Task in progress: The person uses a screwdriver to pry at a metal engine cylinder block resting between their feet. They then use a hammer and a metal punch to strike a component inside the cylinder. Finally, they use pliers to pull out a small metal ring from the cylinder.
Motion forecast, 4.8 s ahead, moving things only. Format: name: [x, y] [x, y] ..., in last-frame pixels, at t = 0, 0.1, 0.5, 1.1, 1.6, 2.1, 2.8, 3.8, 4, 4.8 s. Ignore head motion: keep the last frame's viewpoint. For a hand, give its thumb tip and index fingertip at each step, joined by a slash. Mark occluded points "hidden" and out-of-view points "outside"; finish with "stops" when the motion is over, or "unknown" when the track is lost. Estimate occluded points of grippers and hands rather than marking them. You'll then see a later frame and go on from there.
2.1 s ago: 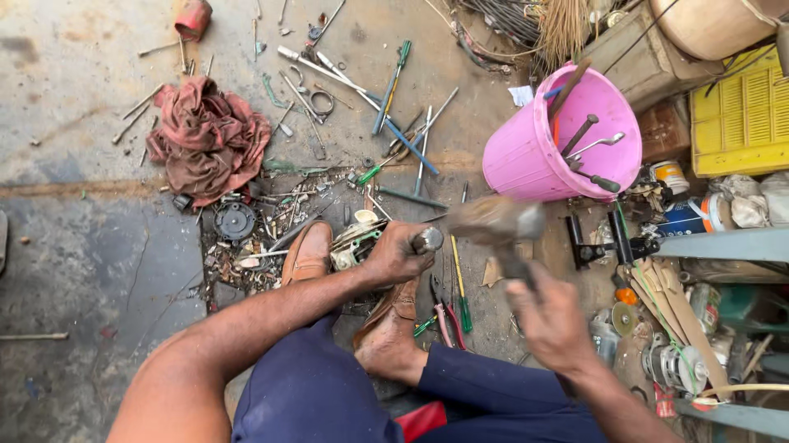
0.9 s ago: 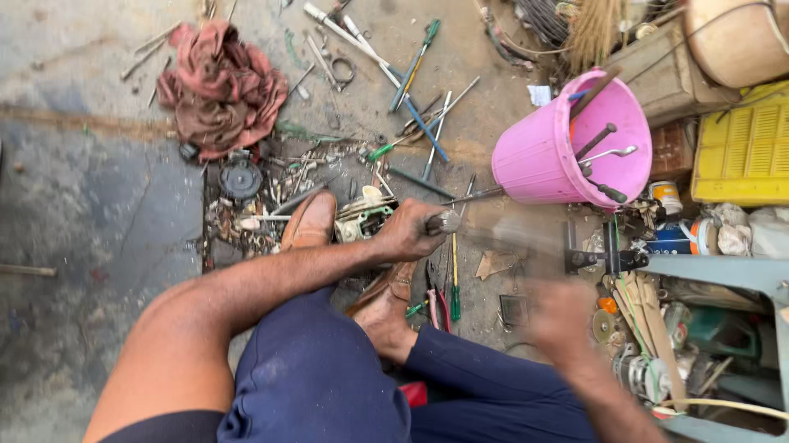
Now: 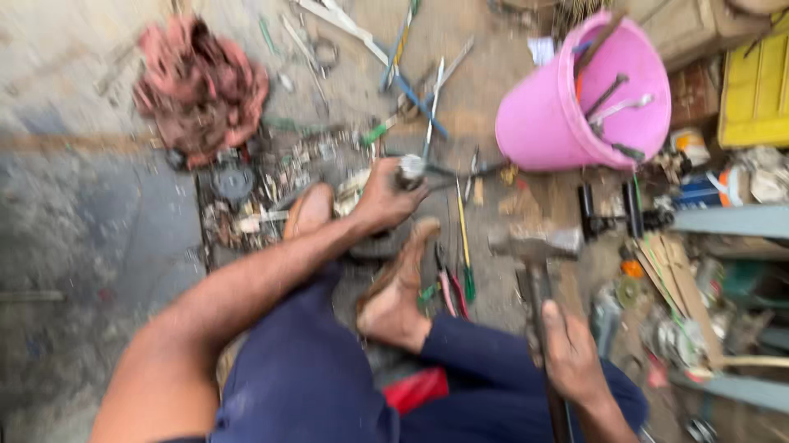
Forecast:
steel-handled sledge hammer: [539, 285] [534, 293] [500, 281] [475, 287] [475, 284] [478, 285] [474, 290] [585, 227] [711, 292] [557, 249]
metal chisel punch: [407, 175] [384, 158] [350, 121] [374, 175] [380, 148] [387, 170] [403, 184] [439, 186] [439, 176] [404, 152]
left hand: [428, 183]/[422, 181] [407, 173]/[397, 167] [375, 138]/[367, 137] [384, 189]/[381, 182] [416, 149]/[407, 164] [420, 170]/[409, 173] [436, 185]/[411, 200] [439, 204]/[441, 191] [444, 186]/[433, 184] [426, 164]/[407, 172]
right hand: [552, 306]/[534, 333] [547, 308]/[527, 333] [511, 295]/[493, 318] [483, 301]/[471, 323] [485, 300]/[473, 321] [487, 301]/[474, 324] [484, 306]/[473, 329] [580, 279]/[585, 281] [552, 226]/[563, 229] [559, 267]/[537, 281]

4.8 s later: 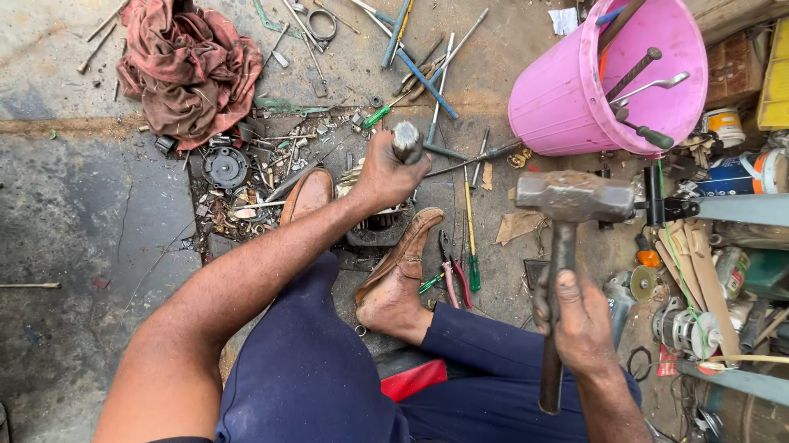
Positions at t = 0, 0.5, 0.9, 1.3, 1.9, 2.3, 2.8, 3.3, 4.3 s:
steel-handled sledge hammer: [563, 252] [712, 313] [509, 232] [544, 268] [541, 287] [607, 351] [525, 294] [464, 264] [441, 253]
metal chisel punch: [404, 145] [417, 170] [410, 174] [401, 176] [423, 240] [446, 225] [416, 232] [315, 171] [277, 176]
left hand: [427, 159]/[407, 167] [428, 182]/[415, 190] [426, 185]/[421, 185] [426, 186]/[409, 192] [434, 249]/[429, 238] [447, 233]/[438, 221] [427, 242]/[420, 226] [346, 162]/[325, 172] [276, 150]/[258, 163]
right hand: [565, 272]/[541, 284] [590, 278]/[588, 266] [509, 258]/[510, 259] [544, 288]/[527, 300] [540, 319]/[525, 319] [513, 324]/[521, 312] [528, 316]/[510, 328] [449, 259]/[453, 271] [360, 241]/[387, 184]

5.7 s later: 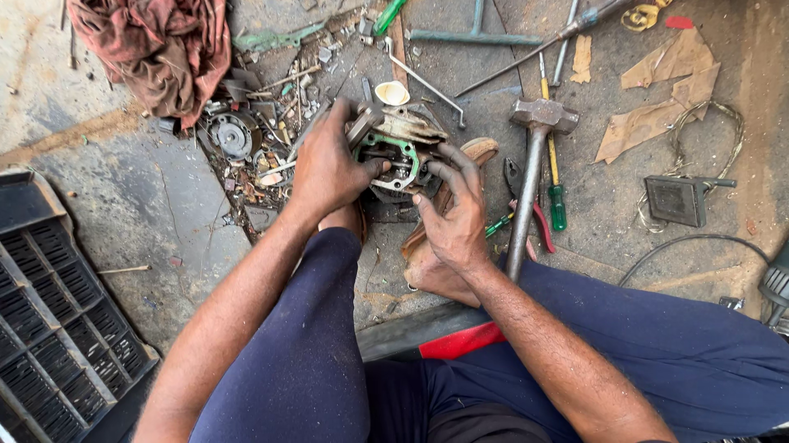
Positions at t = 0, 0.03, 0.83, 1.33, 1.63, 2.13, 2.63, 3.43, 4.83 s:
metal chisel punch: [357, 129] [360, 128] [365, 128] [355, 122] [356, 124] [354, 125] [350, 127] [345, 155] [353, 160]
engine cylinder head with green gasket: [397, 150] [397, 150] [400, 152] [399, 150] [401, 149] [398, 152] [397, 153] [395, 150] [411, 183]
left hand: [388, 167]/[358, 115] [387, 167]/[358, 114] [390, 166]/[357, 114] [388, 163]/[354, 110] [388, 162]/[355, 111] [387, 167]/[352, 114] [387, 166]/[355, 115] [369, 212]/[361, 108] [401, 184]/[379, 161]
right hand: [418, 200]/[429, 170] [418, 200]/[428, 171] [433, 193]/[428, 168] [436, 170]/[444, 156] [428, 167]/[436, 155] [429, 170]/[438, 157] [420, 175]/[431, 157] [428, 181]/[435, 151] [448, 190]/[452, 168]

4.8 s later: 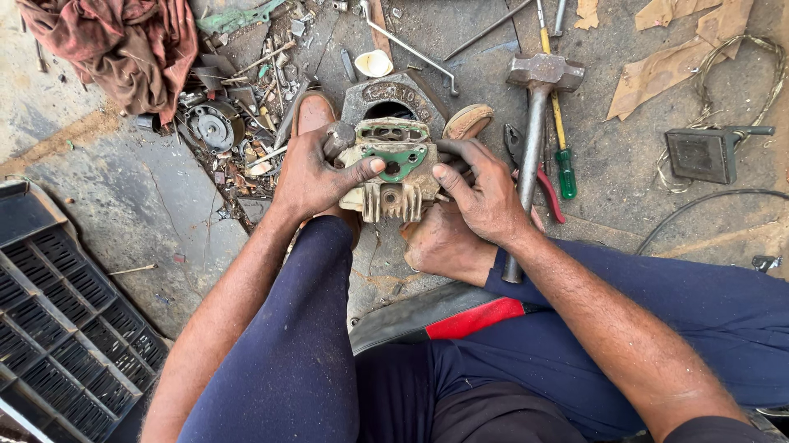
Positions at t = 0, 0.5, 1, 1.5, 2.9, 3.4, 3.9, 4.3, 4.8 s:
metal chisel punch: [330, 145] [332, 148] [341, 175] [343, 193] [318, 191] [341, 197] [335, 157] [340, 168] [342, 157]
engine cylinder head with green gasket: [391, 167] [391, 169] [398, 128] [398, 135] [427, 198] [405, 139] [398, 128] stops
left hand: [383, 168]/[360, 143] [386, 175]/[361, 146] [364, 172]/[347, 102] [356, 194]/[345, 131] [366, 215]/[392, 221] [347, 198]/[363, 146] [359, 174]/[352, 93] [365, 179]/[352, 105] [361, 177]/[353, 96]
right hand: [435, 170]/[440, 144] [435, 173]/[441, 144] [446, 178]/[449, 128] [457, 176]/[454, 144] [431, 231]/[487, 159] [434, 189]/[452, 105] [420, 149]/[448, 88] [416, 186]/[418, 146] [414, 174]/[417, 135]

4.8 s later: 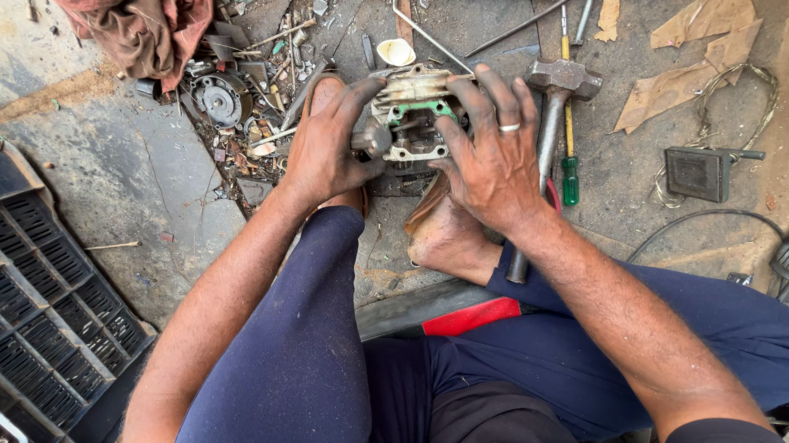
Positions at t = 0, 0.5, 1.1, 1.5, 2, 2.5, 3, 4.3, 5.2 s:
metal chisel punch: [360, 140] [352, 129] [354, 140] [357, 153] [346, 137] [335, 127] [352, 142] [263, 119] [368, 87]
engine cylinder head with green gasket: [417, 117] [420, 116] [417, 122] [407, 115] [409, 100] [395, 107] [402, 117] [409, 124] [421, 125]
left hand: [376, 163]/[379, 79] [377, 157]/[379, 77] [390, 171]/[371, 88] [389, 166]/[366, 107] [368, 148]/[360, 89] [374, 164]/[371, 60] [396, 179]/[375, 91] [342, 114]/[308, 79] [428, 56]/[426, 87]
right hand: [432, 164]/[440, 124] [440, 160]/[448, 122] [429, 164]/[434, 66] [459, 100]/[385, 57] [376, 168]/[442, 65] [441, 120]/[417, 68] [450, 121]/[449, 101] [444, 184]/[475, 99] [405, 157]/[461, 56]

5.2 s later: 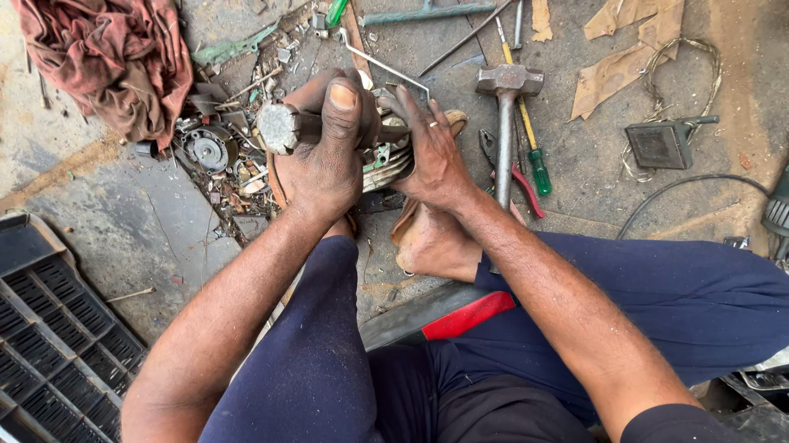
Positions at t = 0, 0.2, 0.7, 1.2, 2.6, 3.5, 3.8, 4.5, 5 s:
steel-handled sledge hammer: [505, 130] [505, 130] [505, 130] [505, 130] [507, 127] [505, 167] [513, 170] [592, 246] [620, 306]
metal chisel punch: [306, 127] [307, 124] [304, 112] [301, 109] [330, 101] [335, 126] [330, 122] [412, 135] [435, 159]
engine cylinder head with green gasket: [382, 150] [382, 150] [380, 151] [380, 154] [358, 201] stops
left hand: [345, 94]/[362, 118] [347, 90]/[366, 114] [348, 78]/[366, 95] [345, 75]/[362, 106] [390, 78]/[403, 73] [394, 100]/[397, 127] [390, 93]/[410, 93] [485, 138]/[446, 145] [501, 189]/[479, 160]
right hand: [374, 181]/[405, 85] [376, 185]/[404, 89] [380, 186]/[404, 90] [378, 184]/[405, 91] [489, 150]/[494, 147] [494, 224]/[504, 194] [496, 227]/[506, 200] [569, 310]/[607, 250] [608, 355]/[695, 290]

